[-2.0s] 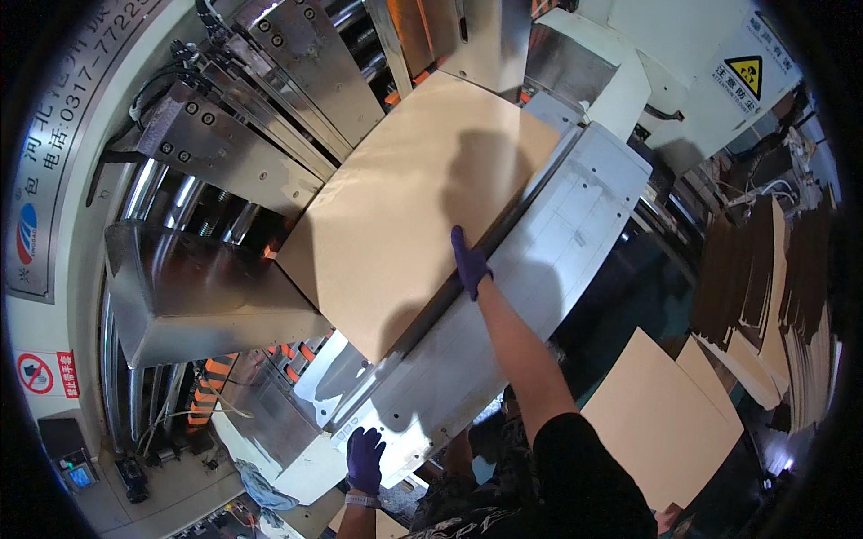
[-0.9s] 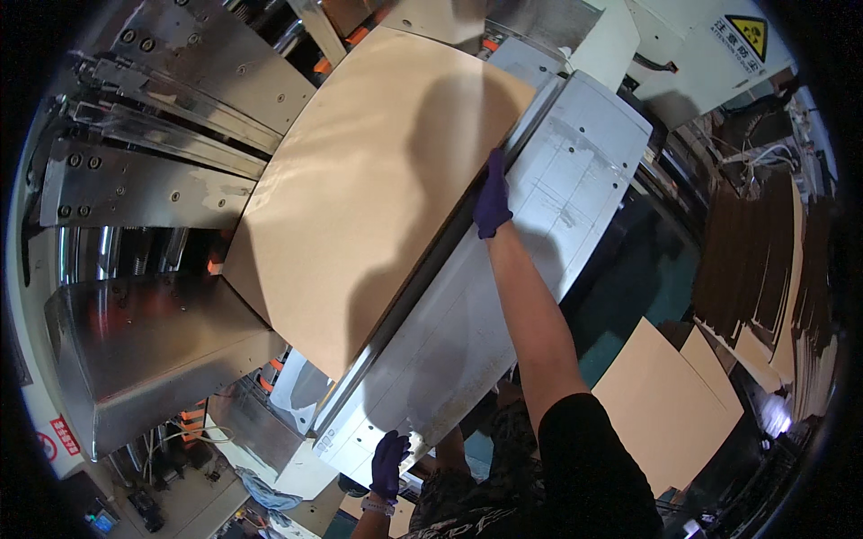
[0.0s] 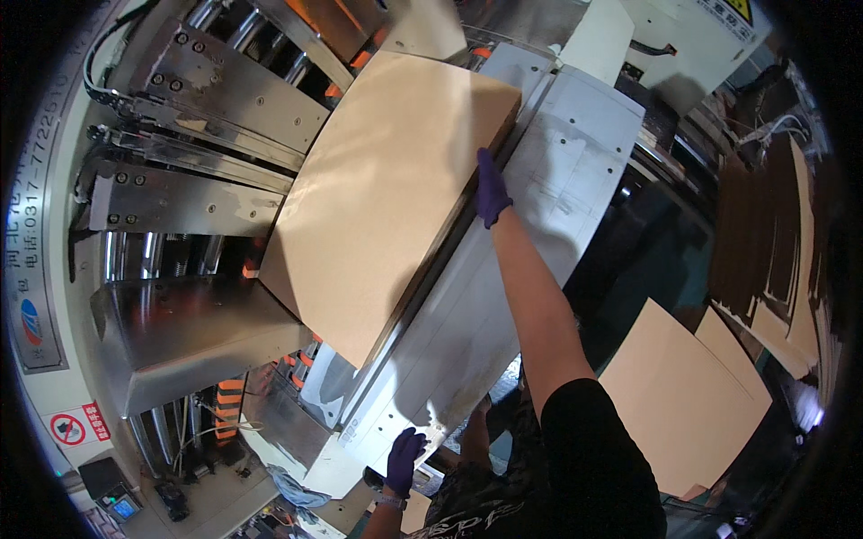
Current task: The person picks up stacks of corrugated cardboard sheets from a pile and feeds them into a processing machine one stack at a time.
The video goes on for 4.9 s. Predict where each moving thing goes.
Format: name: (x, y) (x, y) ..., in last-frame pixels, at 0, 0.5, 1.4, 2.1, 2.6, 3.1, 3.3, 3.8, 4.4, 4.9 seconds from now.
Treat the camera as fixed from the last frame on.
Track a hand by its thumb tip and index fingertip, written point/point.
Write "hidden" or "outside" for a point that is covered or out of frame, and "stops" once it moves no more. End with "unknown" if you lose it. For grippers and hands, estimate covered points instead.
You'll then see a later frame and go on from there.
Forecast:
stack of brown corrugated cardboard sheets: (678, 396) (678, 396) (698, 402) (677, 432) (533, 489) (467, 465) (472, 424) (457, 380) (380, 429) (447, 335)
left hand: (412, 440)/(413, 430) (477, 421)/(482, 405) (631, 402)/(624, 395) (622, 484)/(621, 461) (396, 489)/(416, 478) (361, 515)/(400, 496) (351, 491)/(402, 480) (403, 532)/(326, 488) (409, 486)/(347, 455) (361, 529)/(320, 487)
right hand: (477, 151)/(470, 152) (627, 428)/(613, 417) (651, 451)/(648, 435) (660, 498)/(660, 479) (597, 535)/(578, 510) (582, 442)/(580, 401) (548, 334)/(572, 311) (481, 235)/(583, 185) (585, 263)/(560, 232) (519, 280)/(484, 274)

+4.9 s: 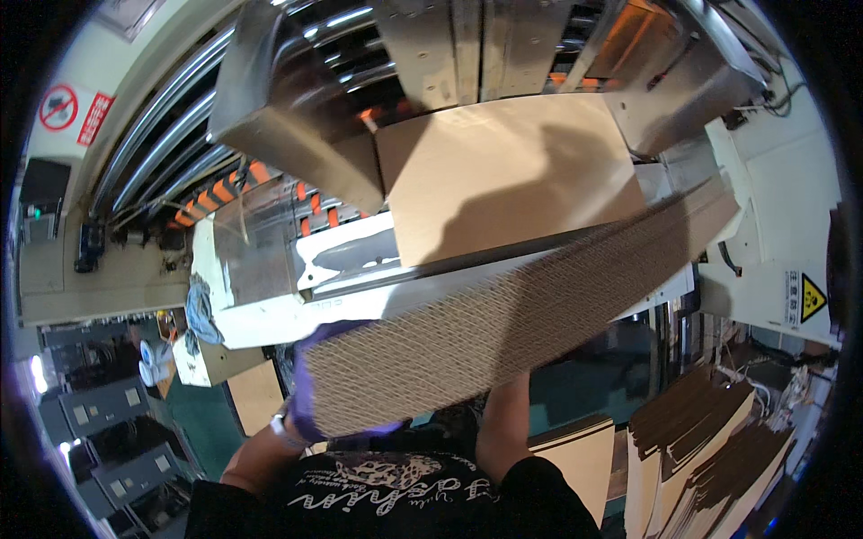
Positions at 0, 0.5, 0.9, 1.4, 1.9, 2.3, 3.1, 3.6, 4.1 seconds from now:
stack of brown corrugated cardboard sheets: (533, 307) (507, 231) (510, 165) (508, 180) (498, 176) (508, 170) stops
stack of brown corrugated cardboard sheets: (573, 465) (573, 465) (573, 465) (573, 465) (573, 465) (573, 465) (555, 477) (536, 473) (506, 431)
left hand: (392, 410)/(383, 351) (351, 218)/(347, 187) (369, 322)/(376, 315) (442, 242)/(456, 237) (440, 247)/(460, 255) (458, 394)/(468, 392) (541, 444)/(546, 417) (516, 463)/(525, 433) (452, 414)/(444, 380)
right hand: (554, 308)/(535, 284) (591, 293)/(575, 266) (563, 209)/(544, 201) (574, 203)/(545, 208) (567, 209)/(542, 221) (540, 379)/(541, 370) (508, 474)/(505, 460) (493, 523)/(501, 510) (487, 505)/(489, 483)

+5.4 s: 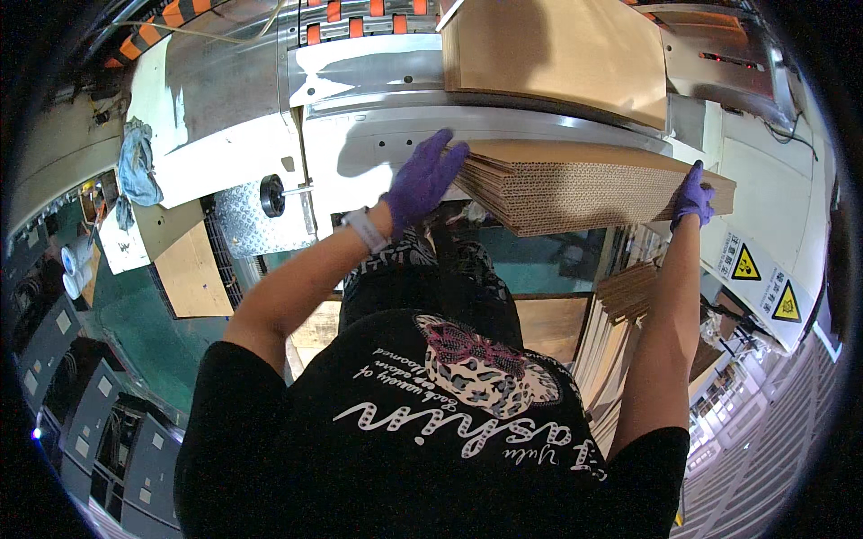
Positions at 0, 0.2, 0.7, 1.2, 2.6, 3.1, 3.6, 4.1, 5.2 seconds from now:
stack of brown corrugated cardboard sheets: (593, 186) (597, 186) (627, 195) (617, 187) (671, 212) (676, 141) (730, 127) (694, 100) (744, 359)
left hand: (467, 172)/(465, 145) (515, 174)/(507, 125) (505, 178)/(473, 123) (551, 234)/(506, 133) (522, 219)/(511, 163) (530, 139)/(521, 112) (465, 11)/(468, 14) (410, 128)/(410, 122) (470, 207)/(471, 190)
right hand: (697, 167)/(708, 196) (694, 168)/(713, 171) (671, 168)/(696, 159) (672, 175)/(699, 165) (684, 230)/(697, 230) (591, 181)/(584, 155) (615, 143)/(599, 123) (590, 91)/(568, 98) (506, 184)/(508, 176)

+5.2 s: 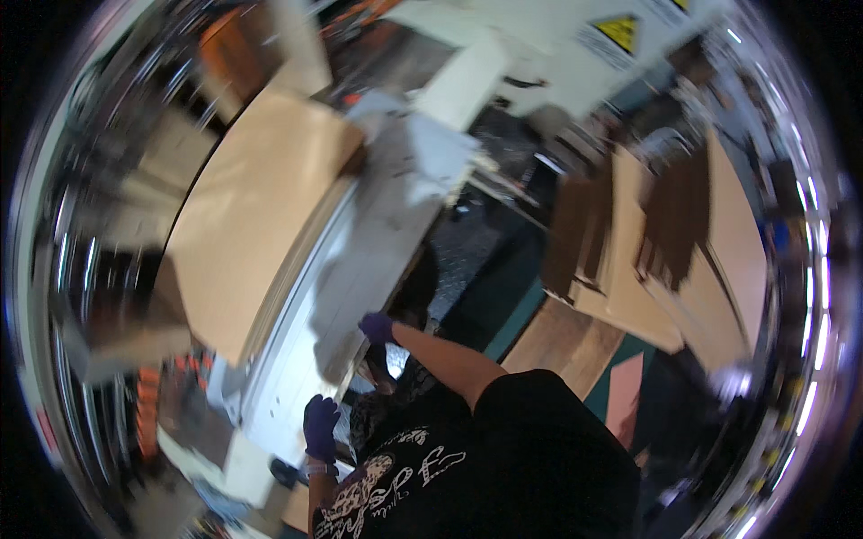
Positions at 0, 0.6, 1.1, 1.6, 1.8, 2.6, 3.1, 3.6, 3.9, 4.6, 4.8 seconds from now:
stack of brown corrugated cardboard sheets: (732, 243) (732, 243) (730, 256) (718, 280) (717, 276) (689, 299) (692, 310) (689, 323) (682, 333) (675, 335) (658, 330)
left hand: (327, 407)/(323, 393) (484, 280)/(497, 277) (678, 236)/(686, 213) (703, 296)/(696, 283) (702, 325)/(694, 307) (675, 176)/(673, 181) (689, 180)/(685, 177) (694, 233)/(690, 231) (679, 228)/(674, 210) (667, 215)/(670, 203) (622, 220)/(630, 204)
right hand: (370, 332)/(366, 324) (578, 376)/(568, 369) (631, 343)/(627, 330) (711, 348)/(703, 335) (717, 336)/(711, 323) (692, 395)/(687, 375) (712, 387)/(709, 364) (708, 408)/(708, 382) (707, 411)/(706, 387) (697, 414)/(698, 390) (688, 420)/(689, 394)

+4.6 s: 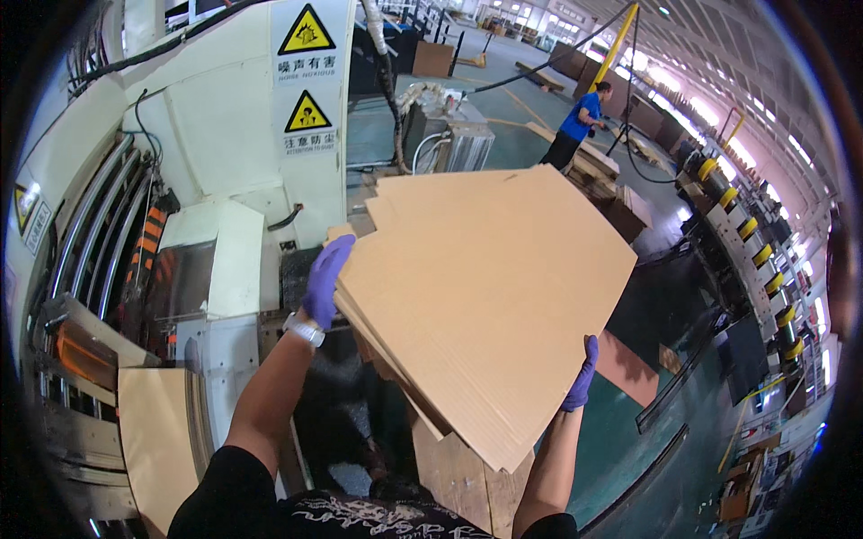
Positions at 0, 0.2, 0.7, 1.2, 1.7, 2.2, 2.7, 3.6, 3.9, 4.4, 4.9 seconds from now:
stack of brown corrugated cardboard sheets: (492, 310) (450, 333) (280, 439) (275, 486) (227, 505) (198, 530) outside (236, 513) (239, 513) (239, 535) (251, 532)
left hand: (341, 258)/(346, 241) (273, 322)/(279, 299) (213, 515)/(219, 498) outside/(274, 538) outside outside outside outside outside outside outside
right hand: (589, 339)/(567, 321) (575, 361)/(551, 341) (314, 391)/(295, 392) (222, 463)/(234, 449) (183, 441)/(191, 409) (199, 469)/(146, 465) (234, 528)/(185, 527) (231, 499)/(177, 508) (233, 501)/(181, 510) (230, 505)/(185, 512) (236, 509)/(185, 518)

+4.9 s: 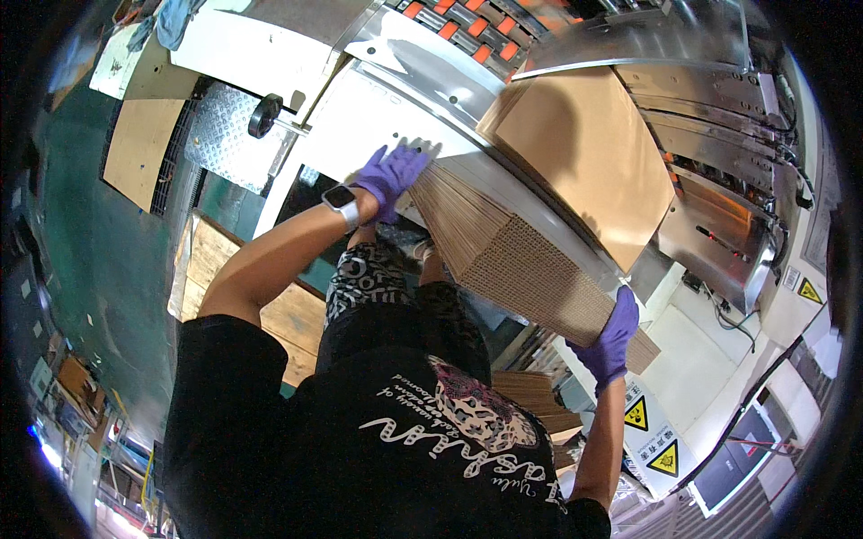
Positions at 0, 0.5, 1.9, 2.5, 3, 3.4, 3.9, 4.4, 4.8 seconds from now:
stack of brown corrugated cardboard sheets: (529, 267) (529, 265) (538, 254) (545, 259) (620, 261) (701, 359) (599, 273) (564, 273) (547, 265)
left hand: (399, 207)/(421, 155) (379, 205)/(408, 129) (366, 235)/(372, 188) (410, 238)/(427, 165) (419, 266)/(432, 201) (612, 326)/(660, 282) (592, 321)/(664, 271) (535, 310)/(605, 287) (525, 308)/(589, 265)
right hand: (570, 335)/(620, 288) (572, 331)/(621, 287) (575, 324)/(620, 283) (572, 324)/(619, 282) (619, 398)/(673, 362) (632, 455)/(642, 439) (509, 282)/(517, 262) (463, 286)/(460, 283) (512, 307)/(507, 303)

